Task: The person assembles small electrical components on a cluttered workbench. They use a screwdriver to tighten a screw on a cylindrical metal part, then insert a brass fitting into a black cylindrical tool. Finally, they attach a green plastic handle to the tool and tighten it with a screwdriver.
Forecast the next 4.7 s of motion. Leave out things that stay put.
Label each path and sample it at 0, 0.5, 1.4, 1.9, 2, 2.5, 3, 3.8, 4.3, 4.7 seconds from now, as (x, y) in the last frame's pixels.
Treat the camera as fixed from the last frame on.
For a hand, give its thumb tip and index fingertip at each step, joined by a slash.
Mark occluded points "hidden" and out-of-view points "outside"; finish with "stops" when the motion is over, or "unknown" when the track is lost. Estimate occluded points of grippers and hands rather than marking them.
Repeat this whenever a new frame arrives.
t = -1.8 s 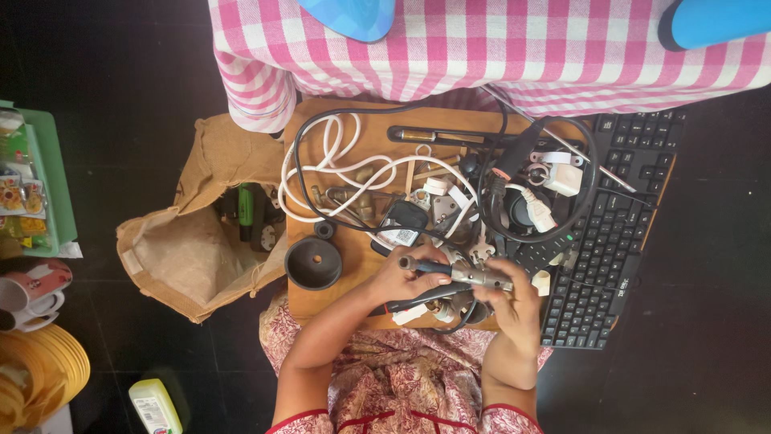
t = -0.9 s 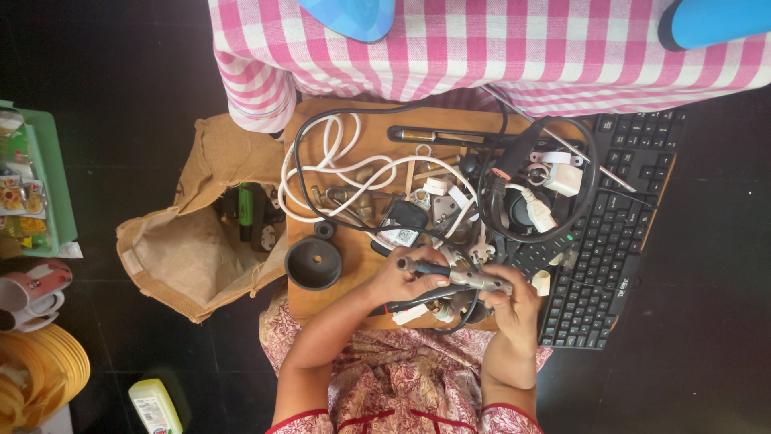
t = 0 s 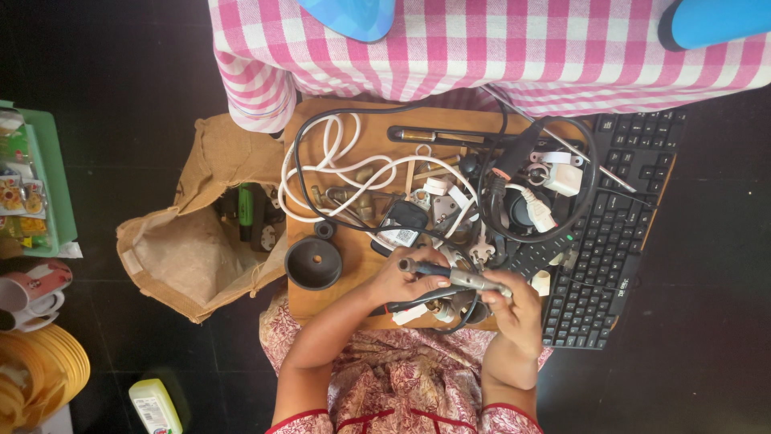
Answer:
blue Y-shaped socket wrench: (426, 269) (423, 265) (392, 245) (386, 249) (389, 250) (423, 288) (432, 265) (440, 275) (442, 287) (434, 293)
silver tubular box spanner: (481, 283) (479, 281) (476, 285) (457, 268) (464, 278) (489, 283) (496, 287) (500, 283) (487, 284) (470, 298)
left hand: (446, 284)/(443, 270) (445, 280)/(443, 269) (391, 263)/(393, 232) (397, 264)/(396, 234) (400, 262)/(402, 235) (406, 318)/(439, 271) (430, 277)/(437, 263) (432, 282)/(438, 268) (424, 294)/(433, 280) (425, 301)/(436, 283)
right hand: (482, 285)/(487, 263) (480, 288)/(481, 275) (486, 294)/(494, 284) (466, 272)/(473, 265) (461, 282)/(471, 269) (471, 284)/(472, 261) (481, 292)/(484, 268) (517, 276)/(488, 261) (470, 301)/(482, 268) (449, 286)/(464, 280)

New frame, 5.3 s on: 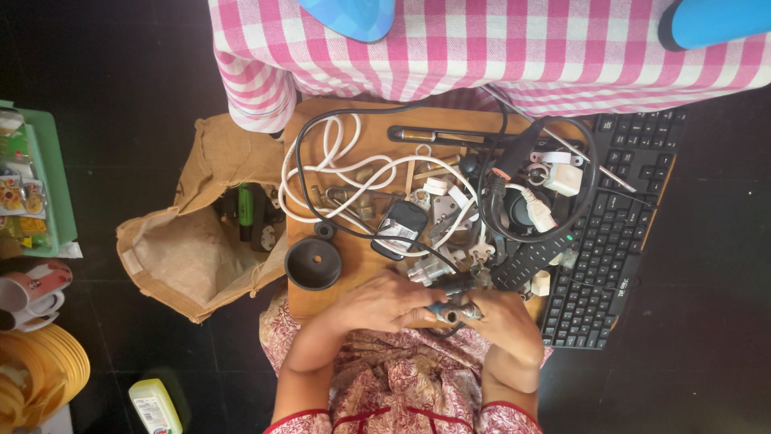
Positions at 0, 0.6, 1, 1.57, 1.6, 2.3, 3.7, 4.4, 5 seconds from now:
blue Y-shaped socket wrench: (441, 310) (378, 252) (396, 256) (387, 264) (387, 262) (410, 272) (429, 324) (421, 305) (434, 336)
silver tubular box spanner: (475, 311) (502, 311) (453, 297) (482, 287) (491, 286) (479, 287) (469, 311) (467, 301) (469, 318)
left hand: (431, 316)/(439, 298) (385, 271)/(392, 254) (410, 276)/(409, 255) (407, 271)/(408, 261) (405, 266)/(406, 257) (422, 282)/(420, 269) (433, 317)/(432, 311) (419, 306)/(421, 291) (431, 314)/(437, 316)
right hand: (447, 311)/(457, 302) (483, 310)/(487, 294) (437, 299)/(456, 279) (473, 293)/(485, 269) (484, 291)/(496, 268) (468, 293)/(483, 282) (445, 319)/(457, 307) (453, 284)/(459, 281) (449, 316)/(451, 309)

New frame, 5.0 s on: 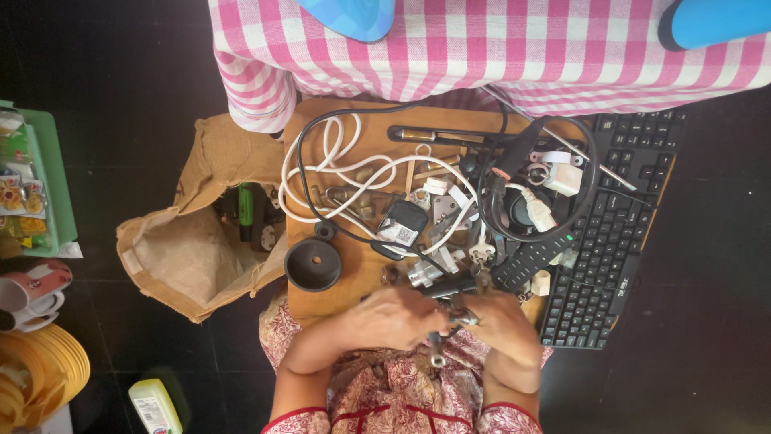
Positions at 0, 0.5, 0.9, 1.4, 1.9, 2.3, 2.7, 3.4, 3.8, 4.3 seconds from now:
blue Y-shaped socket wrench: (435, 336) (422, 327) (423, 320) (436, 305) (426, 290) (427, 291) (436, 325) (363, 298) (413, 271) (397, 270)
silver tubular box spanner: (470, 318) (465, 309) (471, 304) (479, 298) (505, 296) (505, 296) (467, 320) (506, 316) (531, 314) (473, 302)
left hand: (432, 314)/(438, 316) (419, 317)/(429, 305) (425, 313)/(425, 298) (433, 304)/(433, 290) (437, 296)/(433, 290) (437, 303)/(432, 292) (445, 321)/(433, 319) (383, 310)/(383, 295) (416, 270)/(427, 252) (419, 275)/(425, 267)
right hand: (450, 316)/(452, 309) (455, 284)/(465, 280) (464, 269)/(461, 262) (474, 291)/(471, 269) (534, 304)/(513, 274) (523, 302)/(518, 276) (458, 322)/(462, 297) (540, 257)/(548, 262) (509, 314)/(524, 288) (458, 304)/(476, 285)

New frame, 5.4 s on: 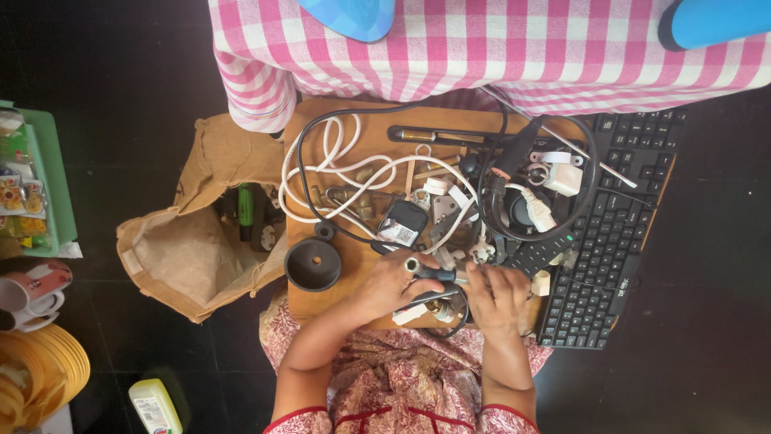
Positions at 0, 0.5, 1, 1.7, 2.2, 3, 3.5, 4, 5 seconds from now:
blue Y-shaped socket wrench: (428, 272) (439, 294) (435, 293) (417, 270) (425, 275) (426, 271) stops
silver tubular box spanner: (467, 278) (464, 301) (476, 303) (471, 281) (470, 283) (475, 277) stops
left hand: (439, 289)/(430, 264) (435, 300)/(436, 287) (438, 301)/(433, 286) (425, 280)/(423, 270) (433, 283)/(429, 270) (436, 279)/(431, 267) stops
right hand: (456, 268)/(469, 257) (435, 301)/(448, 280) (456, 315)/(477, 285) (495, 272)/(479, 254) (488, 269)/(473, 250) (482, 279)/(473, 251) (496, 279)/(472, 252) (481, 278)/(485, 250) (476, 267)/(478, 243)

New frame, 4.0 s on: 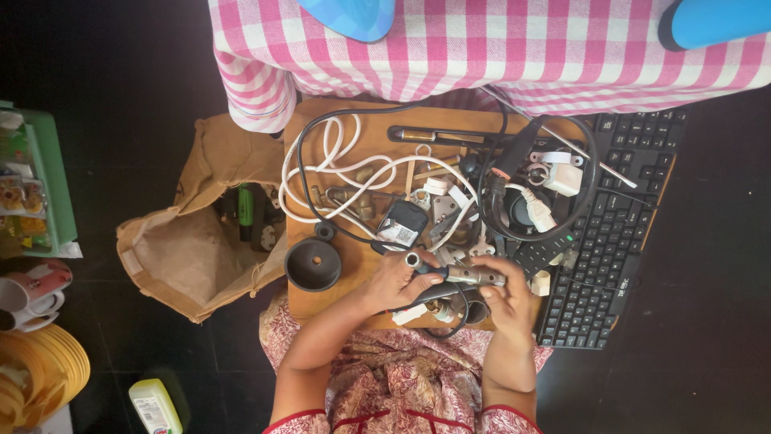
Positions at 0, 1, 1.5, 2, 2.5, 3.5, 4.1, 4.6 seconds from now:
right hand: (480, 279)/(485, 251) (475, 268)/(478, 244) (474, 272)/(473, 253) (490, 281)/(491, 248) (487, 267)/(479, 247) (475, 277)/(483, 258) (478, 288)/(482, 277) (481, 293)/(489, 268)

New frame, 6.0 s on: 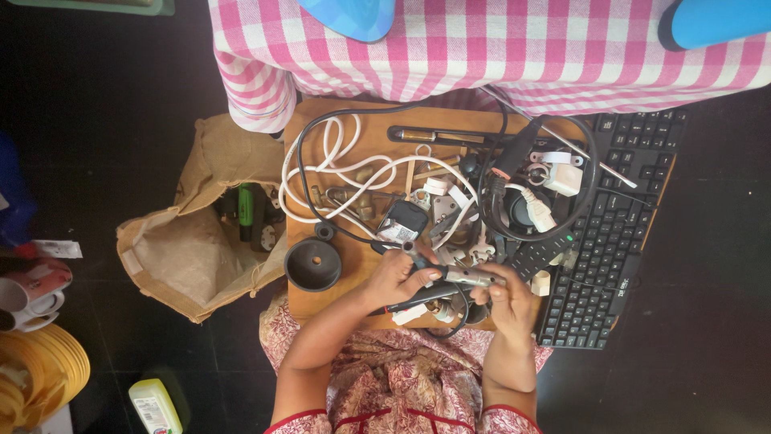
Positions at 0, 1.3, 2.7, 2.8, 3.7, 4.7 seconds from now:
blue Y-shaped socket wrench: (424, 264) (425, 264) (251, 278) (238, 273) hidden hidden
silver tubular box spanner: (475, 277) (475, 287) (543, 294) (538, 298) (494, 273) (432, 279)
small brass fitting: (317, 195) (317, 195) (317, 195) (317, 195) (317, 195) (416, 265)
left hand: (435, 271)/(433, 262) (437, 275)/(435, 267) (272, 273)/(266, 261) (251, 277)/(242, 266) (314, 233)/(316, 231) (421, 287)/(415, 253)
right hand: (485, 268)/(476, 247) (467, 287)/(477, 258) (535, 299)/(530, 269) (529, 306)/(512, 285) (487, 275)/(488, 246) (423, 286)/(432, 256)

